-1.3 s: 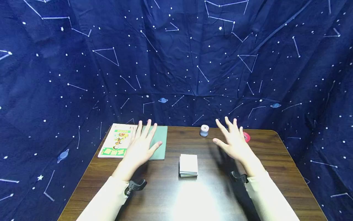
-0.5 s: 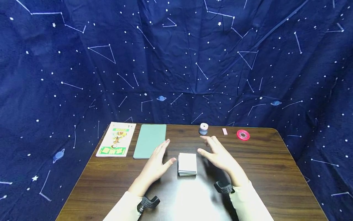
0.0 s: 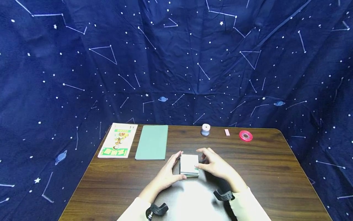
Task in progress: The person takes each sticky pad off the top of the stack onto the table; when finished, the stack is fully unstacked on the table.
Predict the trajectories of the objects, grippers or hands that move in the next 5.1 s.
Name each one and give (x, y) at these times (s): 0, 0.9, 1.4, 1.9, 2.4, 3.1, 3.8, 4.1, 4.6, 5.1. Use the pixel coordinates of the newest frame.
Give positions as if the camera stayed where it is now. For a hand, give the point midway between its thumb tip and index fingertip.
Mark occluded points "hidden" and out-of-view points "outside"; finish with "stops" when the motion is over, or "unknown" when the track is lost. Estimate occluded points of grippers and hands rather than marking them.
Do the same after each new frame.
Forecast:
pale square sticky pad: (190, 163) (192, 162) (195, 156) (211, 142) (214, 145) (211, 147) stops
right hand: (189, 157) (190, 161) (193, 153) (211, 140) (213, 143) (210, 145) (209, 145) (211, 144) (206, 142) (190, 156)

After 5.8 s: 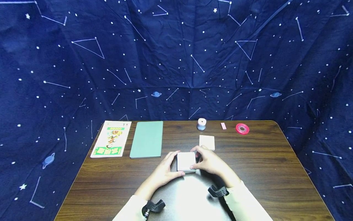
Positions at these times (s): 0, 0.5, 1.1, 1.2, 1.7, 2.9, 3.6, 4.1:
pale square sticky pad: (186, 161) (189, 160) (191, 159) (191, 157) (203, 148) (231, 144) stops
right hand: (184, 159) (186, 159) (188, 154) (189, 153) (199, 143) (229, 139) stops

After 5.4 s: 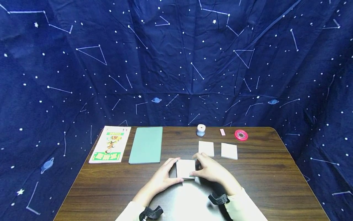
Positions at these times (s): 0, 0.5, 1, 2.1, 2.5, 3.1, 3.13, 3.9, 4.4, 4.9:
pale square sticky pad: (186, 169) (186, 169) (186, 169) (208, 156) (237, 154) (256, 157) (256, 157) (252, 156) stops
right hand: (184, 165) (183, 167) (184, 167) (207, 151) (236, 149) (255, 152) (255, 152) (249, 153) (251, 152) (256, 147)

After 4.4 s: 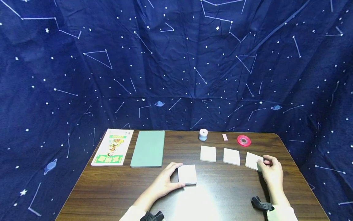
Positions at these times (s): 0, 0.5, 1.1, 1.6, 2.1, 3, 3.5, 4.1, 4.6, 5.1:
pale square sticky pad: (188, 174) (188, 174) (188, 174) (188, 174) (188, 174) (191, 172) (198, 169) (213, 175) stops
right hand: (254, 157) (259, 153) (203, 162) (188, 166) (186, 170) (189, 170) (198, 166) (212, 170) stops

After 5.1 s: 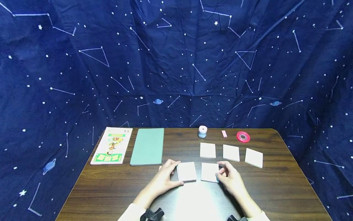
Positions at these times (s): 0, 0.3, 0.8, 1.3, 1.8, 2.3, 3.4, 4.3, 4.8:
pale square sticky pad: (187, 171) (187, 171) (187, 171) (187, 171) (187, 171) (187, 171) (188, 170) (205, 163) (230, 170)
right hand: (209, 168) (209, 168) (209, 167) (201, 162) (185, 166) (184, 168) (185, 168) (203, 157) (228, 163)

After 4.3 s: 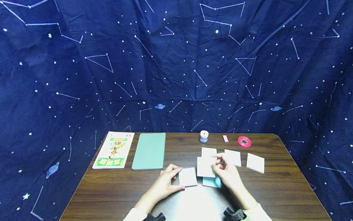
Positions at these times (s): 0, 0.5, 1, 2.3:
pale square sticky pad: (206, 167) (231, 175) (236, 181) (237, 181)
right hand: (204, 161) (229, 168) (233, 172) (234, 176)

